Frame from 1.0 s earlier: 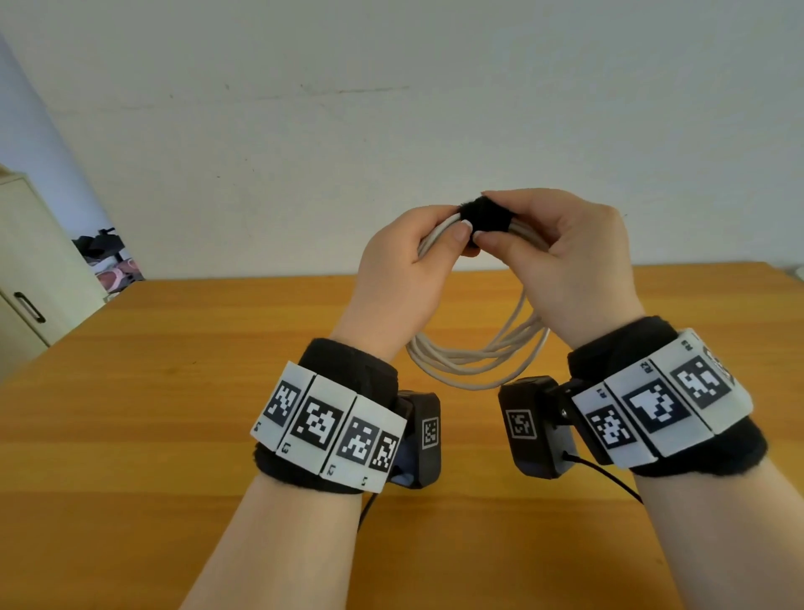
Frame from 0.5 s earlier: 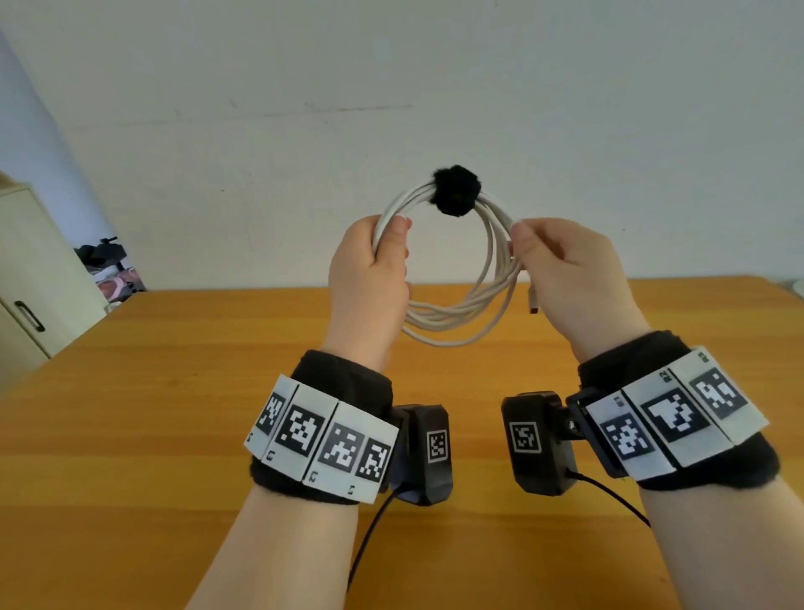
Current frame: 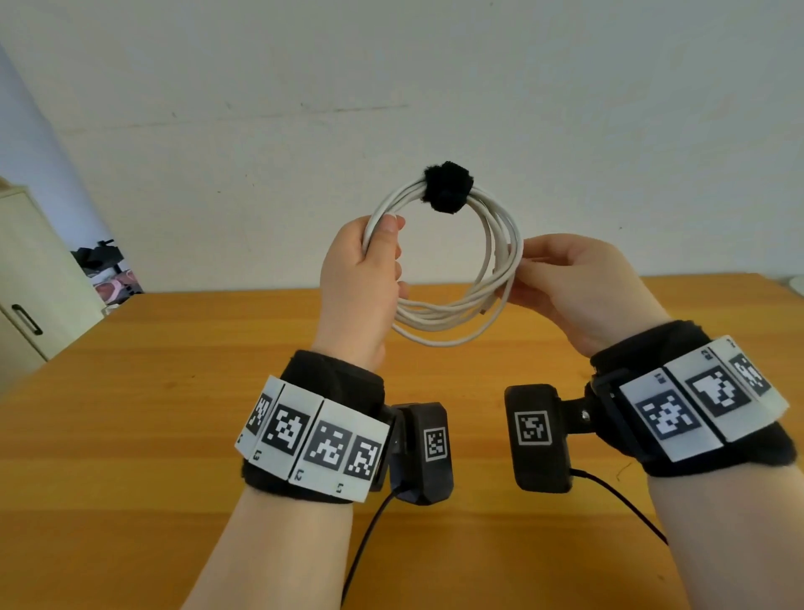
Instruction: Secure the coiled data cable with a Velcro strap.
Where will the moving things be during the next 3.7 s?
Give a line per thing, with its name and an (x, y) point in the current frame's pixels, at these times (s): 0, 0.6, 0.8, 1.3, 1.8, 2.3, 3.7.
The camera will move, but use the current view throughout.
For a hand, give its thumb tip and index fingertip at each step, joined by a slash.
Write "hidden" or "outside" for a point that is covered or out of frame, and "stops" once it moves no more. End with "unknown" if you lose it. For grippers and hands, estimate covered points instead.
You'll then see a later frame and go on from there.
coiled white data cable with black Velcro strap: (442, 258) (459, 265) (463, 265) (438, 266) (440, 264) (466, 271) (457, 275)
left hand: (386, 216)/(404, 218) (403, 217)/(422, 220) (409, 218)/(424, 220) (387, 216)/(404, 223) (379, 218)/(399, 219) (408, 221)/(426, 225) (398, 215)/(409, 224)
right hand: (507, 261)/(493, 257) (494, 284)/(495, 263) (500, 286)/(496, 262) (507, 257)/(489, 281) (512, 255)/(490, 267) (505, 288)/(531, 272) (479, 290)/(486, 264)

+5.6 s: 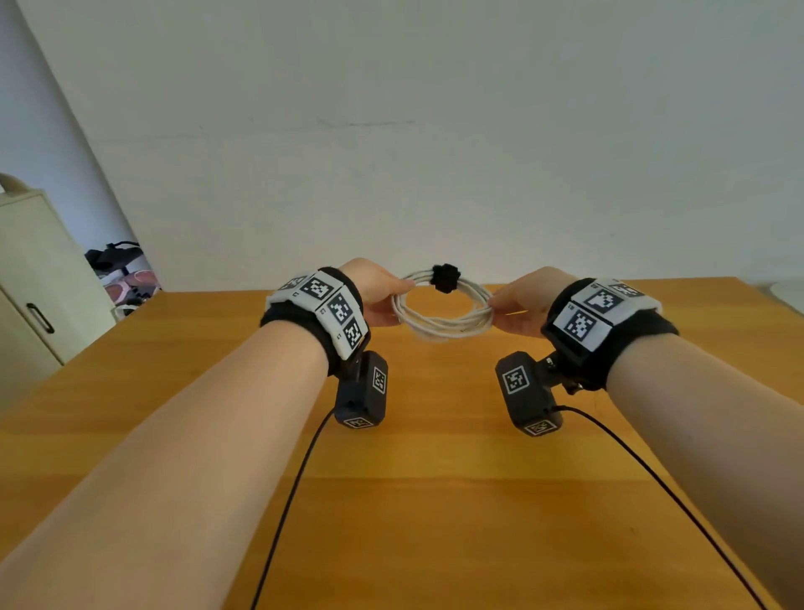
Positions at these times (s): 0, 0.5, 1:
coiled white data cable with black Velcro strap: (442, 303) (440, 318) (440, 320)
left hand: (418, 286)/(415, 295) (406, 316)/(401, 316) (405, 306)/(394, 313)
right hand: (490, 314)/(492, 306) (479, 315)/(478, 318) (483, 308)/(487, 305)

